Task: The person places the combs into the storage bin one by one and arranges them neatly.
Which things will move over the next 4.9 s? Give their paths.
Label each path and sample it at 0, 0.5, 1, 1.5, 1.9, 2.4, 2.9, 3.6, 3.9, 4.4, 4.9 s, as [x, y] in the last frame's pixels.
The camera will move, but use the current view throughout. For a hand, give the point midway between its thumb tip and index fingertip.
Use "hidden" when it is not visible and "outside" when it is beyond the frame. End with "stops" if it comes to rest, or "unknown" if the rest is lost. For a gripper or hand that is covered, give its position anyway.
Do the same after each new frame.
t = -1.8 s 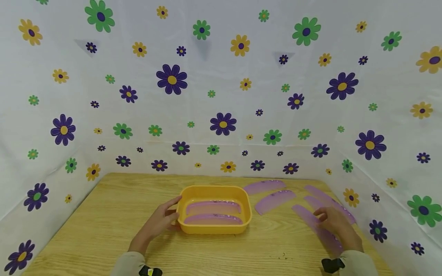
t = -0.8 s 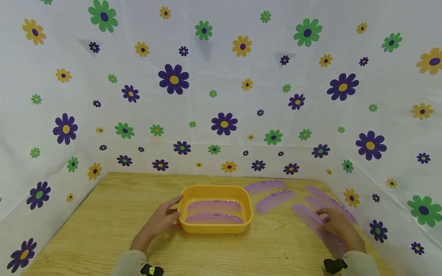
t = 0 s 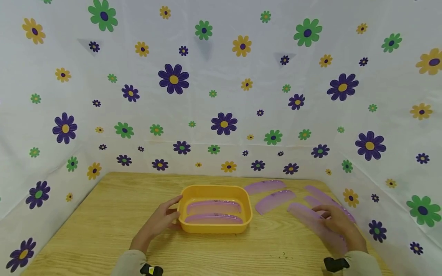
translucent purple comb: [318, 226] [317, 225] [314, 222] [308, 219] [302, 215] [297, 210] [292, 208] [287, 203] [283, 202] [275, 200] [267, 200]
right hand: [315, 213] [312, 211] [309, 209] [303, 206] [297, 202] [291, 198] [286, 195] [282, 193] [278, 192] [271, 190] [263, 189]

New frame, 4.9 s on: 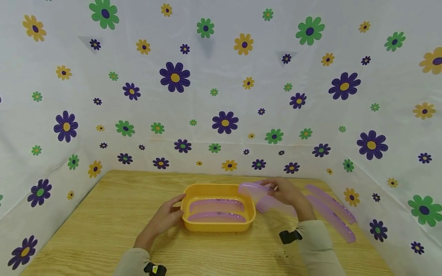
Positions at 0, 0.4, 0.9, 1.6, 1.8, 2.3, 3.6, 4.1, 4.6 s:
translucent purple comb: [268, 199] [263, 196] [256, 196] [243, 198] [240, 198] [235, 199] [225, 203] [221, 205] [218, 206]
right hand: [264, 188] [260, 187] [253, 187] [242, 190] [240, 190] [235, 190] [225, 194] [221, 195] [220, 197]

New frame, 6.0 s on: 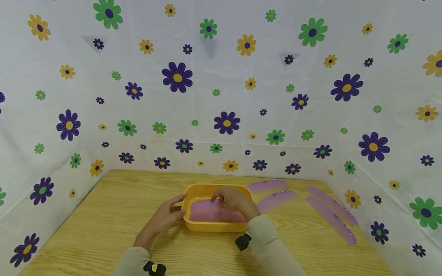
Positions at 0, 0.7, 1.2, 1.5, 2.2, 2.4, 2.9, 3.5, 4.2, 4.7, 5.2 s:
right hand: [218, 203] [217, 204] [217, 204] [218, 205] [219, 206] [218, 206] [216, 205] [221, 198] [234, 195] [245, 192] [253, 192]

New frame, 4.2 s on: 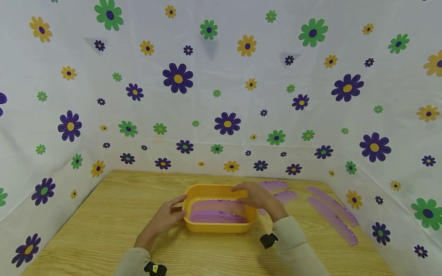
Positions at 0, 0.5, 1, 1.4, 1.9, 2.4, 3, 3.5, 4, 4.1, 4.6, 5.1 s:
translucent purple comb: [280, 199] [280, 199] [280, 199] [280, 199] [280, 199] [277, 200] [277, 201] [281, 205] [282, 208] stops
right hand: [235, 195] [245, 192] [254, 192] [262, 193] [267, 193] [272, 195] [275, 198] [277, 201] unknown

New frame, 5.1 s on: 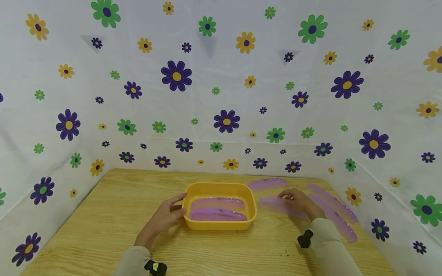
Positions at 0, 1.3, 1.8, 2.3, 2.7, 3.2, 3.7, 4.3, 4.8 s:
translucent purple comb: [285, 205] [285, 197] [285, 194] [284, 193] [282, 191] [279, 190] [276, 189] [271, 187] [267, 187]
right hand: [281, 197] [282, 188] [282, 186] [280, 184] [278, 182] [275, 181] [271, 179] [267, 179] [264, 178]

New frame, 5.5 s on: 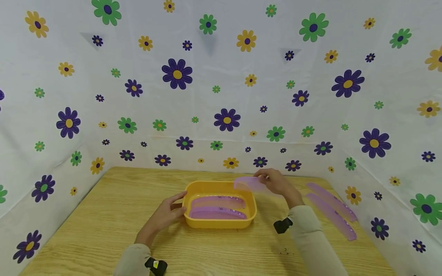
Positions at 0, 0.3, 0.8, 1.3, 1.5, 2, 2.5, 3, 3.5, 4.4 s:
translucent purple comb: [260, 186] [255, 186] [248, 188] [242, 189] [240, 189] [237, 190] [234, 191] [232, 190] [230, 190] [224, 187]
right hand: [257, 177] [253, 177] [246, 180] [240, 181] [239, 181] [235, 182] [232, 181] [230, 181] [228, 181] [223, 179]

